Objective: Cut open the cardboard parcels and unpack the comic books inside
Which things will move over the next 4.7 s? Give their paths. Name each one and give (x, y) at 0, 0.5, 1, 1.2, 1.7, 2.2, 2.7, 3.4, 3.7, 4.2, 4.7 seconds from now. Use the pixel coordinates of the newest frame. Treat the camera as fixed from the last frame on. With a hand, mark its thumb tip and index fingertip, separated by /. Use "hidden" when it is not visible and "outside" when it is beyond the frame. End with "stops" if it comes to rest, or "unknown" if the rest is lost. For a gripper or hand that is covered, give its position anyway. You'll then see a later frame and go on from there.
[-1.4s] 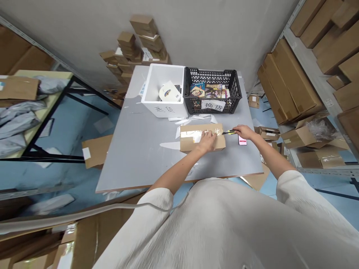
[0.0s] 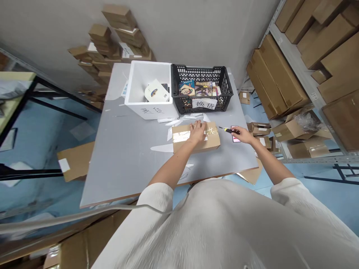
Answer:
yellow and black utility knife: (231, 131) (225, 136) (226, 135) (234, 129) (227, 137) (226, 136) (225, 135) (226, 142) stops
left hand: (206, 136)/(205, 123) (205, 135)/(205, 122) (206, 134)/(205, 123) (206, 135)/(205, 124) (205, 136)/(204, 126) (196, 144)/(197, 135) (186, 146)/(186, 136) (173, 139)/(178, 142) (182, 154)/(181, 145) (184, 163)/(185, 146) (184, 164)/(186, 146)
right hand: (231, 133)/(229, 130) (226, 140)/(223, 135) (228, 137)/(226, 132) (234, 132)/(233, 127) (228, 140)/(229, 139) (226, 140)/(228, 139) (226, 137)/(226, 136) (220, 130)/(221, 137) (217, 138)/(218, 139) (218, 137)/(214, 135) (208, 126)/(209, 116)

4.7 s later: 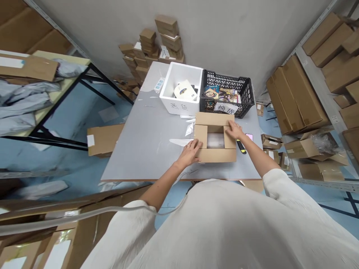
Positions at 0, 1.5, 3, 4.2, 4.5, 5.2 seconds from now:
left hand: (198, 160)/(203, 144) (200, 154)/(200, 129) (200, 153)/(203, 129) (197, 155)/(200, 130) (198, 154)/(200, 130) (198, 152)/(200, 133)
right hand: (226, 129)/(227, 120) (226, 131)/(228, 122) (211, 143)/(208, 143) (205, 143)/(202, 144) (208, 143)/(205, 144) (218, 135)/(217, 136)

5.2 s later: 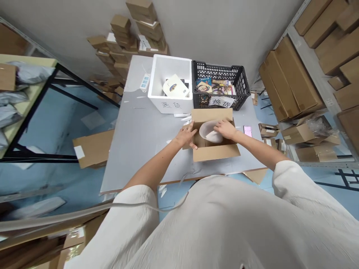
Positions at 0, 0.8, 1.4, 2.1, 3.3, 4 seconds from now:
brown cardboard parcel box: (213, 135) (211, 135) (209, 135) (207, 134) (213, 130) (182, 123)
white foam wrapping sheet: (212, 132) (266, 100) (243, 144) (239, 144) (237, 149) (237, 149)
comic book with cream, red and blue cover: hidden (257, 97) (240, 148) (237, 149) stops
left hand: (198, 150)/(197, 131) (194, 148)/(195, 129) (194, 150)/(193, 131) (193, 146)/(189, 134) (200, 149)/(196, 134) (163, 144)/(157, 126)
right hand: (217, 131)/(216, 131) (272, 100)/(276, 97) (243, 140)/(242, 138) (235, 138)/(233, 130) (234, 144)/(231, 133) (207, 138)/(205, 128)

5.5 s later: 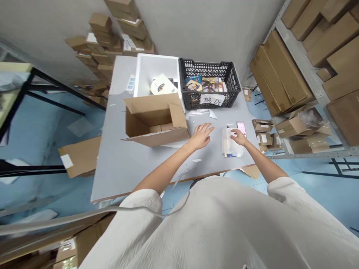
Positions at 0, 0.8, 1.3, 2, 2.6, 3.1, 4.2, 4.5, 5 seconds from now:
white foam wrapping sheet: (232, 141) (231, 142) (225, 141) (218, 141) (217, 142) (216, 141) (205, 124) (206, 120) (173, 90)
comic book with cream, red and blue cover: (232, 146) (232, 146) (232, 146) (232, 146) (232, 146) (229, 146) (218, 142) stops
left hand: (207, 137)/(214, 128) (225, 149)/(231, 143) (223, 148)/(227, 139) (214, 151)/(217, 143) (211, 151)/(214, 144) (214, 150)/(217, 143) (201, 130)/(204, 129) (201, 123)/(204, 123) (154, 89)/(152, 94)
right hand: (230, 136)/(229, 131) (237, 147)/(235, 144) (229, 144)/(226, 142) (231, 150)/(230, 146) (237, 147)/(238, 143) (234, 148)/(236, 143) (221, 139)/(221, 133) (209, 134)/(208, 123) (193, 112)/(189, 112)

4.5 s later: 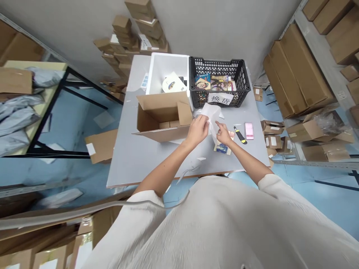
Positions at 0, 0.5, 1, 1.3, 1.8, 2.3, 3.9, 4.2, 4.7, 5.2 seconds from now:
white foam wrapping sheet: (211, 120) (181, 89) (152, 94) (170, 116) (150, 115) (153, 114) stops
comic book with cream, red and blue cover: (224, 143) (224, 143) (224, 143) (224, 143) (224, 143) (224, 143) (223, 142) (222, 135) (217, 127) (211, 131)
left hand: (207, 122)/(210, 122) (162, 87)/(160, 91) (152, 106)/(152, 108) (165, 120)/(168, 119) (171, 112)/(177, 108) (212, 129)/(217, 127) (217, 147)/(215, 143) (213, 142)/(213, 136) (220, 134)/(220, 131) (208, 131)/(208, 134)
right hand: (215, 133)/(214, 122) (199, 111)/(196, 110) (158, 107)/(158, 109) (175, 110)/(175, 109) (189, 109)/(189, 107) (225, 126)/(224, 125) (227, 145)/(228, 142) (227, 139)/(229, 140) (220, 133)/(221, 132) (219, 137)/(219, 132)

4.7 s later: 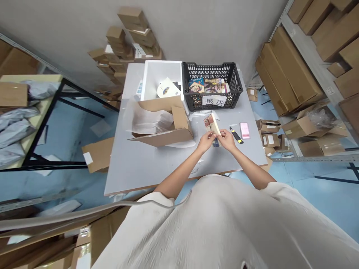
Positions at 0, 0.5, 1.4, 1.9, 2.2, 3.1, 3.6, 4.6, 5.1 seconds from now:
comic book with cream, red and blue cover: (213, 129) (207, 133) (211, 133) (210, 134) (211, 132) (211, 111) (202, 84) stops
left hand: (216, 135)/(215, 132) (203, 133)/(203, 136) (213, 134)/(213, 136) (205, 133)/(204, 135) (205, 131)/(204, 132) (207, 123)/(204, 124) (201, 106)/(191, 99) (164, 127)/(163, 120) (148, 133)/(141, 124)
right hand: (216, 134)/(216, 133) (215, 138)/(214, 133) (214, 138)/(214, 136) (218, 140)/(216, 135) (218, 139)/(218, 139) (218, 120)/(220, 120) (209, 104)/(212, 98) (186, 121)/(186, 119) (185, 121)/(187, 117)

